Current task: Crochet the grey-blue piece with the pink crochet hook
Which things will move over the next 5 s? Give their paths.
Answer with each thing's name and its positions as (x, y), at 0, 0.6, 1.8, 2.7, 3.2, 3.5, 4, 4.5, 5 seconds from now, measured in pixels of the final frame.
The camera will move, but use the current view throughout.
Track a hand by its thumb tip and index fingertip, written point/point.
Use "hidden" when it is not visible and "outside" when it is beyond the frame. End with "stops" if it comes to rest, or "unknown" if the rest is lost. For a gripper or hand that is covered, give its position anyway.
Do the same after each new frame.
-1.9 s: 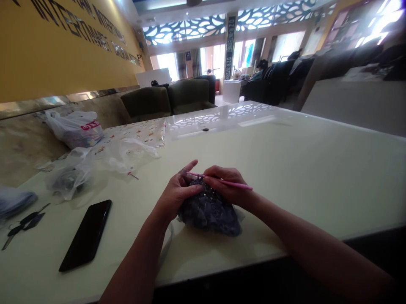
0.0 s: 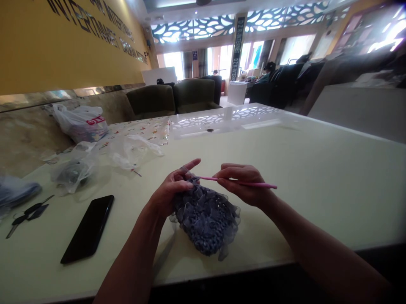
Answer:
grey-blue crochet piece: (206, 218) (209, 216) (219, 202) (233, 177) (254, 158) (246, 167) (234, 178) (229, 182) (228, 191)
pink crochet hook: (236, 182) (237, 175) (233, 170) (252, 151) (282, 136) (272, 143) (252, 156) (246, 157) (242, 163)
left hand: (195, 186)/(199, 160) (203, 192)/(208, 178) (200, 176)/(203, 168) (167, 158)/(170, 155) unknown
right hand: (218, 180)/(218, 186) (226, 177)/(224, 184) (218, 166)/(214, 172) (237, 146)/(235, 153) (269, 128)/(265, 138) (259, 135)/(252, 143) (239, 148)/(233, 154) (233, 150)/(229, 160) (227, 156)/(223, 164)

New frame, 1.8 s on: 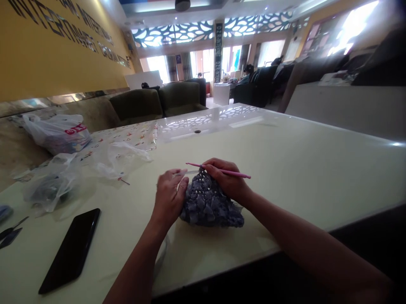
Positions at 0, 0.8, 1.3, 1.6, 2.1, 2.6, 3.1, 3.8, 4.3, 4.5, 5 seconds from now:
grey-blue crochet piece: (209, 203) (221, 177) (238, 156) (231, 166) (221, 177) (216, 182) (216, 191) (211, 200) (210, 205) stops
pink crochet hook: (219, 170) (236, 151) (261, 134) (252, 142) (235, 155) (230, 157) (226, 162) (221, 169) (218, 172) stops
left hand: (188, 179)/(192, 171) (154, 164)/(157, 161) unknown
right hand: (204, 167)/(202, 174) (222, 146)/(220, 154) (248, 128)/(246, 137) (239, 135)/(234, 143) (222, 149)/(218, 155) (218, 151)/(215, 160) (212, 157)/(210, 165) (207, 166)/(203, 172) (204, 170)/(198, 175) (204, 171)/(199, 176) (203, 173)/(196, 175)

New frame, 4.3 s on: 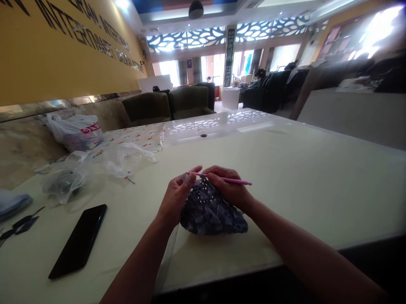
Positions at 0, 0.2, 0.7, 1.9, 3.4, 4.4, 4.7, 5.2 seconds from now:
grey-blue crochet piece: (211, 210) (210, 212) (210, 213) (209, 215) (199, 206) (209, 217) stops
pink crochet hook: (221, 178) (219, 178) (220, 180) (222, 182) (202, 169) (223, 185) (222, 187) (220, 185)
left hand: (193, 172)/(205, 174) (182, 167)/(202, 175) (203, 182)/(204, 170) (196, 175)/(201, 176) (179, 171)/(181, 181) (195, 177)/(197, 188) (189, 172)/(199, 185) (203, 185)/(204, 173)
right hand: (206, 175)/(200, 179) (207, 176)/(202, 181) (205, 178)/(198, 179) (205, 179)/(198, 183) (207, 178)/(208, 189) (203, 180)/(202, 189) (205, 181)/(201, 184) (206, 179)/(199, 183)

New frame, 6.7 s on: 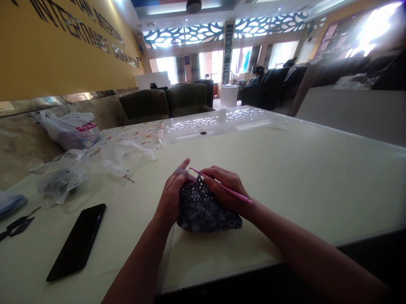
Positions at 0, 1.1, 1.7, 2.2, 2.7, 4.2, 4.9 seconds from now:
grey-blue crochet piece: (206, 209) (206, 219) (202, 216) (203, 210) (205, 215) (202, 213) (203, 209)
pink crochet hook: (221, 185) (224, 193) (223, 192) (221, 186) (222, 193) (216, 199) (223, 192)
right hand: (204, 179)/(198, 179) (204, 192)/(198, 194) (204, 192)/(198, 197) (204, 179)/(196, 178) (201, 192)/(196, 192) (199, 194)/(203, 193) (204, 185)/(206, 191)

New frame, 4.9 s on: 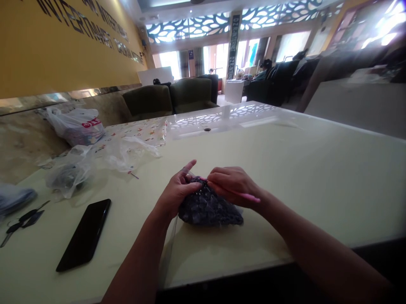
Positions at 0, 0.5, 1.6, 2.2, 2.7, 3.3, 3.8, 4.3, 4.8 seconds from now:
grey-blue crochet piece: (207, 207) (211, 216) (214, 202) (212, 208) (208, 209) (216, 213) (206, 205) (203, 210) (206, 203)
pink crochet hook: (228, 189) (224, 191) (228, 175) (220, 190) (233, 184) (229, 184) (240, 174) (240, 178) (219, 191)
left hand: (204, 184)/(196, 161) (205, 188)/(205, 167) (197, 172)/(200, 166) (210, 181)/(194, 159) (197, 182)/(197, 159) (215, 189)/(216, 175) (198, 183)/(204, 175) (197, 183)/(199, 162) (204, 179)/(193, 157)
right hand: (209, 182)/(211, 189) (206, 190)/(209, 190) (210, 171)/(214, 178) (207, 178)/(212, 186) (213, 181)/(216, 185) (210, 183)/(208, 182) (221, 172)/(213, 177) (219, 178)/(210, 184) (207, 178)/(212, 187)

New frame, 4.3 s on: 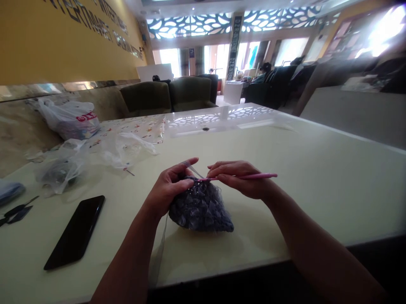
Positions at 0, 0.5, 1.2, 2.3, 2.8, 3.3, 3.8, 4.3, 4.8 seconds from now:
grey-blue crochet piece: (200, 208) (203, 202) (199, 206) (210, 210) (205, 209) (199, 206) (206, 210) (215, 199) (218, 197)
pink crochet hook: (238, 177) (216, 190) (235, 179) (222, 184) (217, 188) (230, 192) (227, 182) (234, 176) (240, 172)
left hand: (195, 181)/(197, 160) (202, 178)/(191, 155) (189, 177)/(193, 159) (207, 181)/(192, 156) (206, 182)/(193, 159) (194, 184)/(199, 159) (205, 186)/(206, 166) (197, 174)/(202, 166) (193, 160)/(183, 141)
right hand: (217, 177)/(208, 183) (205, 176)/(209, 185) (215, 177)/(212, 183) (203, 183)/(205, 186) (201, 178)/(207, 185) (209, 185)/(212, 189) (211, 179)/(214, 185) (217, 169)/(216, 174) (222, 165)/(221, 170)

